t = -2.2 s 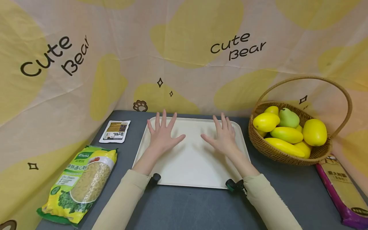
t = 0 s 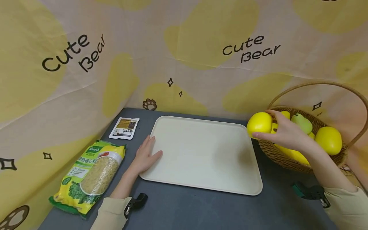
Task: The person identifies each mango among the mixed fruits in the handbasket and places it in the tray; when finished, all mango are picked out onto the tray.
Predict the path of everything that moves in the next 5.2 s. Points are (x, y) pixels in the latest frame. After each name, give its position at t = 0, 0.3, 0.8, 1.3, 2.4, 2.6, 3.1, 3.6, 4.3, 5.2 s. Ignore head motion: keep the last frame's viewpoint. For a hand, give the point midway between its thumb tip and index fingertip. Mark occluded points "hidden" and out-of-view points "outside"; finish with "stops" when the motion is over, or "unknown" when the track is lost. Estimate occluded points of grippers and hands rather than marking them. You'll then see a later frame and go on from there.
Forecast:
yellow mango: (259, 125) (228, 130) (194, 129) (179, 130) (171, 130) stops
right hand: (259, 122) (227, 127) (191, 128) (176, 128) (169, 128) (169, 128) (172, 125) (194, 125) (254, 131) (324, 128)

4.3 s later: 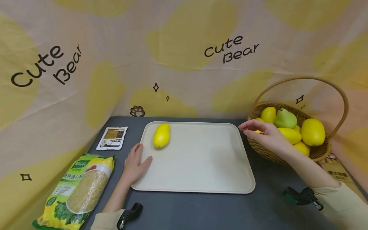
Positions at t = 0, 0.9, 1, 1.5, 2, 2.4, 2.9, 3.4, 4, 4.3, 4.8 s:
yellow mango: (313, 132) (310, 131) (308, 132) (305, 133) (303, 135) (304, 133) (288, 125) (246, 132) (213, 142) (205, 143) (191, 141)
right hand: (240, 129) (306, 121) (304, 121) (300, 129) (301, 130) (301, 128) (287, 121) (245, 130) (210, 141) (202, 143) (188, 139)

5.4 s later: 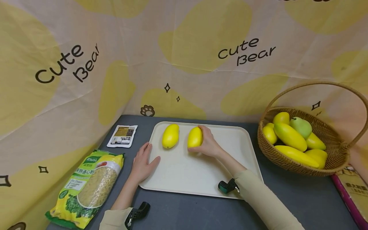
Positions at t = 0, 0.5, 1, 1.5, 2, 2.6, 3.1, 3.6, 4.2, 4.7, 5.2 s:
green-tinged yellow mango: (290, 137) (290, 137) (290, 137) (290, 137) (290, 137) (290, 137) (290, 137) (290, 137) (293, 137) (295, 132) (294, 123)
right hand: (192, 137) (190, 136) (190, 136) (190, 136) (191, 136) (201, 134) (242, 135) (279, 126) (282, 133) (289, 125) (294, 115)

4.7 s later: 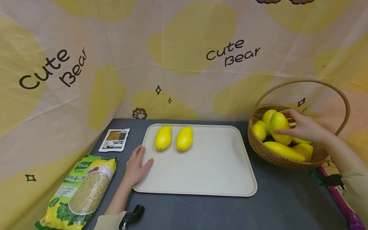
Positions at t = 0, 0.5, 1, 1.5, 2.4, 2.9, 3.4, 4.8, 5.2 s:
green-tinged yellow mango: (281, 128) (279, 120) (249, 130) (221, 141) (209, 139) (207, 139) stops
right hand: (276, 122) (280, 112) (247, 118) (218, 128) (209, 126) (209, 129) (205, 128) (208, 132) (210, 132)

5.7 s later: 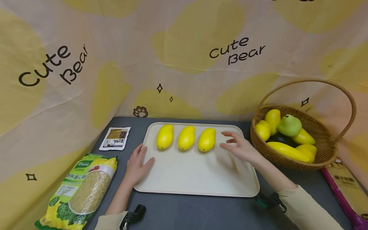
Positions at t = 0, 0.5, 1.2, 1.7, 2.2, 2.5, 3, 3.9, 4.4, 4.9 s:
yellow mango: (287, 152) (287, 152) (287, 150) (283, 143) (283, 139) (279, 136) (281, 138) (291, 144) (288, 134) (251, 137)
right hand: (220, 138) (266, 137) (287, 149) (285, 138) (289, 131) (284, 131) (279, 135) (287, 141) (284, 131) (249, 133)

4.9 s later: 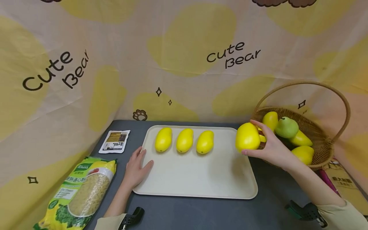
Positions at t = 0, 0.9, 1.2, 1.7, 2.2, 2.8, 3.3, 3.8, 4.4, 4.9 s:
yellow mango: (248, 138) (227, 145) stops
right hand: (246, 134) (225, 142) stops

